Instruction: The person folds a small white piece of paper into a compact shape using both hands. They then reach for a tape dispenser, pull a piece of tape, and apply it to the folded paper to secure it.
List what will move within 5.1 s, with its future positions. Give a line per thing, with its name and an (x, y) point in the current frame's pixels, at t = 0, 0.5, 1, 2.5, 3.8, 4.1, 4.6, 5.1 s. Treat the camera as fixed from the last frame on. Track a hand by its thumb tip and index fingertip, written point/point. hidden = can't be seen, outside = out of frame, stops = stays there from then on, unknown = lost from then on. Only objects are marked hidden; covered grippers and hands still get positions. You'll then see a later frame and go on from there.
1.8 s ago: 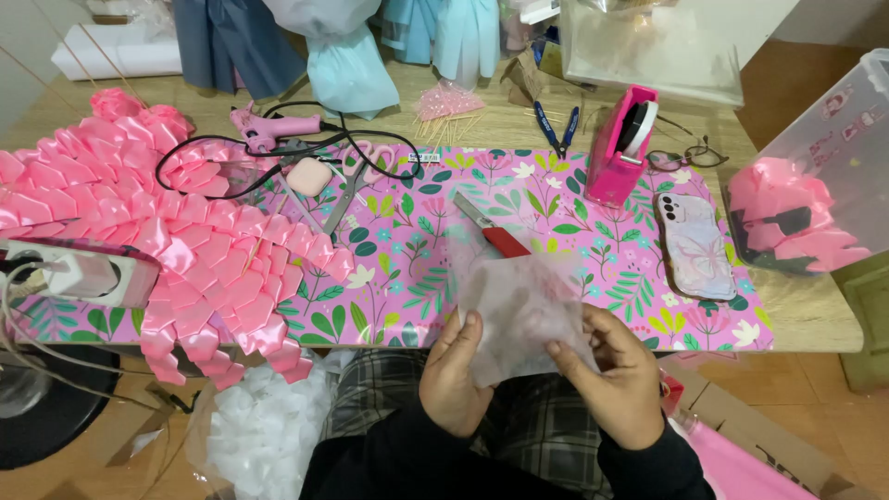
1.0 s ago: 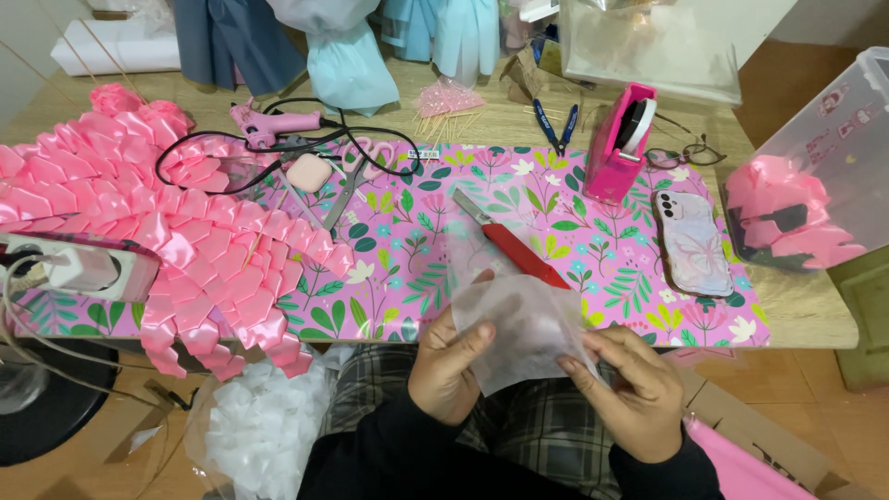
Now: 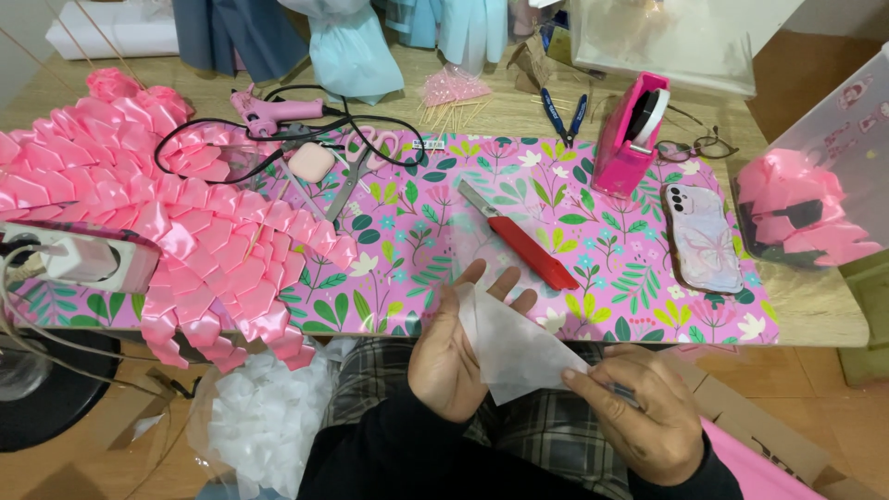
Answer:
translucent white paper: (517, 353) (519, 362) (542, 375) (591, 292) (538, 325) (524, 317) (499, 337) (534, 343)
left hand: (442, 288)/(482, 267) (516, 362)/(484, 264) (536, 384)/(501, 278) (561, 403)/(546, 302) (527, 342)/(516, 322) (510, 331)/(491, 313) (516, 346)/(491, 319) (540, 372)/(502, 322)
right hand: (588, 378)/(571, 371) (609, 445)/(585, 401) (552, 371)/(557, 364) (609, 305)/(588, 274) (571, 324)/(577, 299) (527, 347)/(535, 314) (537, 363)/(522, 351) (534, 369)/(557, 345)

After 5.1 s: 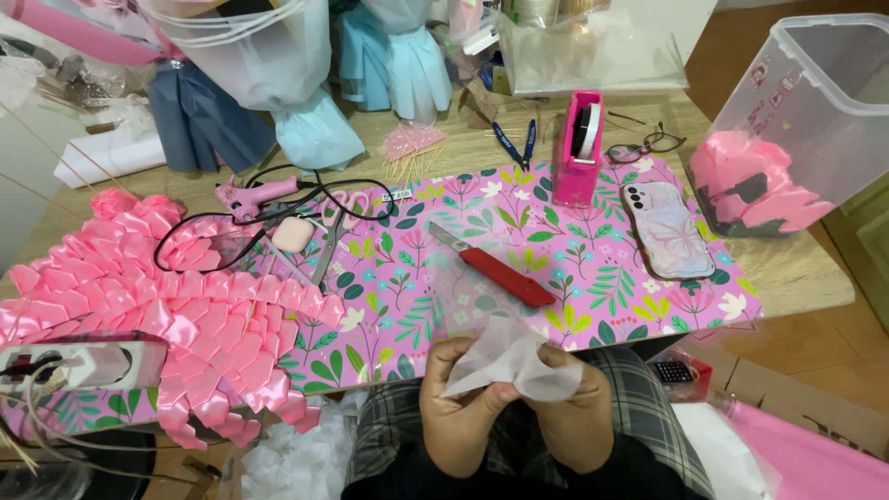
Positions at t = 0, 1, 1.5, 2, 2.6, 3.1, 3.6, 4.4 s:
translucent white paper: (511, 361) (532, 393) (526, 387) (531, 387) (503, 369) (497, 368) (506, 360) (510, 387)
left hand: (515, 388)/(474, 347) (532, 410)/(519, 394) (528, 390)/(517, 380) (532, 387)/(521, 383) (522, 388)/(514, 386) (513, 373)/(510, 364) (510, 374)/(510, 366) (539, 408)/(524, 377)
right hand: (520, 386)/(538, 359) (547, 405)/(542, 394) (538, 396)/(530, 380) (531, 382)/(528, 380) (523, 383)/(525, 379) (521, 374)/(535, 384) (520, 386)/(523, 377) (535, 388)/(538, 388)

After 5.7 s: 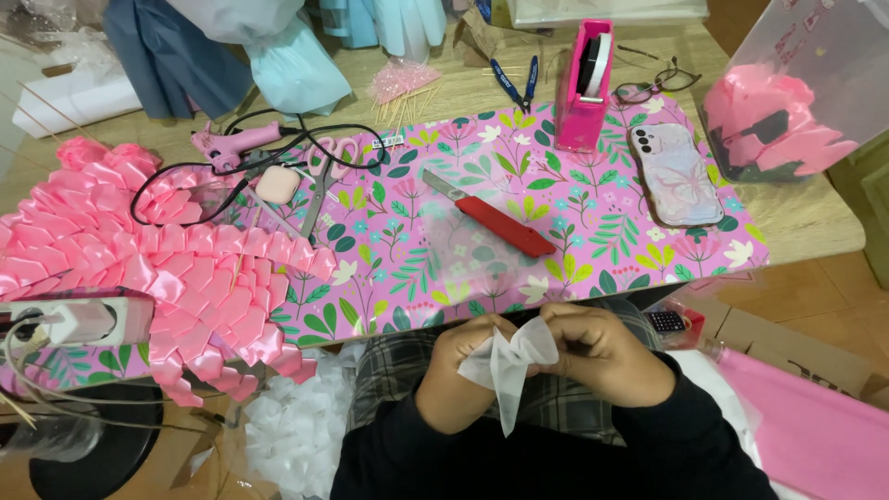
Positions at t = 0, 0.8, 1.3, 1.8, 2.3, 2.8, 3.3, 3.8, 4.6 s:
translucent white paper: (507, 361) (483, 321) (502, 332) (505, 384) (479, 338) (484, 349) (419, 333) (428, 321) (425, 327)
pink tape dispenser: (585, 86) (585, 86) (585, 86) (585, 86) (585, 86) (585, 86) (585, 82) (570, 103) (579, 97)
left hand: (542, 367)/(524, 361) (534, 342)/(521, 333) (533, 348)/(519, 333) (529, 379)/(521, 380) (507, 352)/(499, 342) (510, 354)/(499, 350) (447, 338)/(434, 327) (455, 328)/(444, 311) (453, 333)/(441, 321)
right hand: (535, 362)/(526, 363) (524, 330)/(525, 322) (533, 341)/(534, 335) (528, 384)/(528, 393) (512, 345)/(514, 334) (508, 354)/(512, 358) (558, 107)/(645, 60) (581, 109)/(607, 94) (606, 103)/(609, 114)

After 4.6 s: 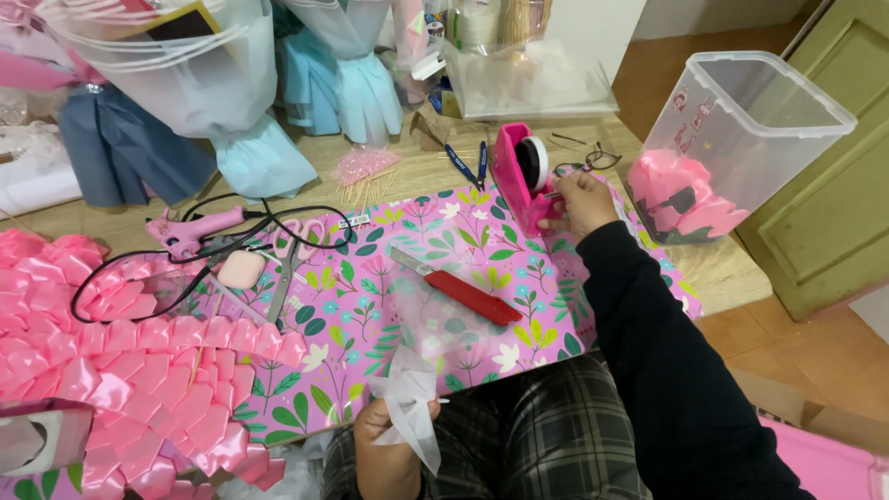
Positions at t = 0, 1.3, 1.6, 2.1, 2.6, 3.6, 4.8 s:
translucent white paper: (408, 403) (409, 409) (410, 408) (397, 413) (446, 404) (476, 409) (491, 446)
piece of clear tape: hidden (548, 186) (552, 189) (538, 267) (511, 422) (506, 427) hidden
left hand: (438, 407)/(424, 395) (438, 410)/(429, 399) (437, 414)/(432, 409) (426, 410)/(424, 406) (471, 409)/(474, 409) (497, 428)/(493, 421) (518, 459)/(503, 445)
right hand: (555, 180)/(559, 188) (560, 194)/(559, 198) (560, 195)/(559, 197) (541, 206)/(546, 222) (521, 430)/(526, 427) (511, 437)/(524, 433) (514, 450)/(517, 446)

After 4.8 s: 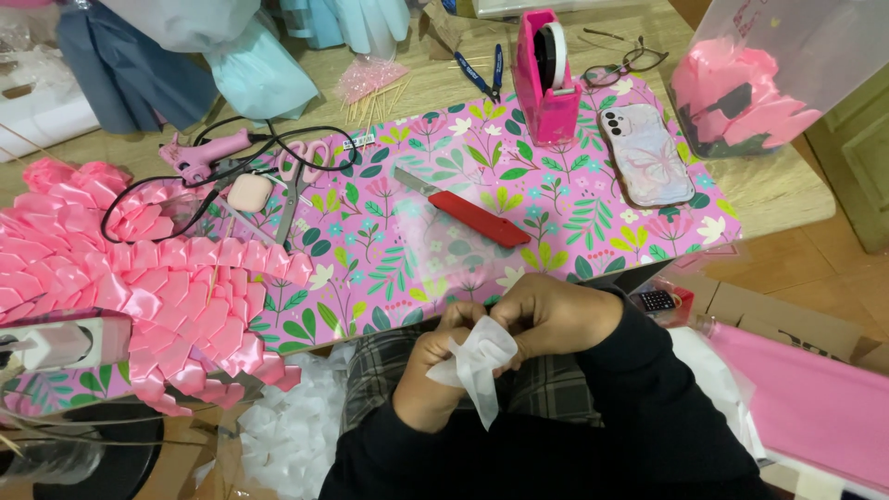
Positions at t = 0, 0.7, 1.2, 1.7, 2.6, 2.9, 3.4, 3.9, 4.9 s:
translucent white paper: (478, 361) (454, 312) (465, 310) (448, 317) (443, 321) (451, 333) (432, 322) (441, 316) (440, 318)
left hand: (506, 374)/(491, 360) (479, 323)/(470, 317) (481, 326)/(484, 305) (475, 325)/(473, 320) (472, 323)/(469, 314) (480, 328)/(471, 316) (456, 319)/(456, 314) (462, 318)/(467, 312) (465, 319)/(463, 311)
right hand: (498, 365)/(503, 362) (480, 326)/(482, 324) (491, 324)/(500, 331) (495, 334)/(485, 322) (480, 321)/(482, 318) (483, 311)/(477, 308) (490, 319)/(484, 303) (490, 321)/(477, 330) (491, 335)/(478, 333)

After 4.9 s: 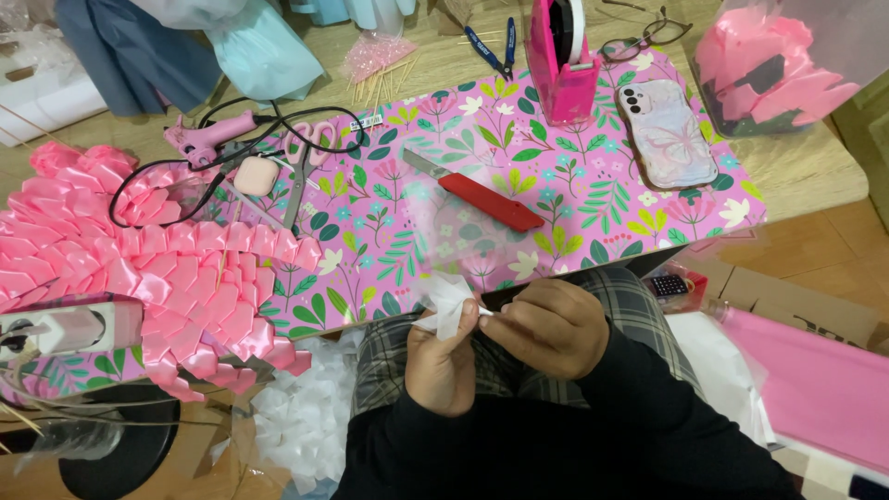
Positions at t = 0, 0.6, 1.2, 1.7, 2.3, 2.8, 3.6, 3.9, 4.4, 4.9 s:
translucent white paper: (446, 304) (455, 316) (458, 324) (452, 330) (440, 319) (451, 321) (501, 324) (512, 327) (507, 325) (518, 311)
left hand: (471, 305)/(469, 297) (487, 317)/(484, 305) (489, 322)/(478, 305) (481, 330)/(472, 315) (470, 320)/(467, 312) (479, 323)/(478, 310) (475, 333)/(480, 311) (467, 339)/(475, 315) (454, 332)/(446, 337) (472, 326)/(465, 308)
right hand: (498, 322)/(485, 320) (495, 316)/(497, 311) (514, 315)/(512, 276) (495, 328)/(488, 315) (507, 359)/(516, 293) (484, 343)/(493, 303) (522, 314)/(522, 315) (517, 325)/(515, 324) (514, 318)/(501, 304) (532, 323)/(513, 316)

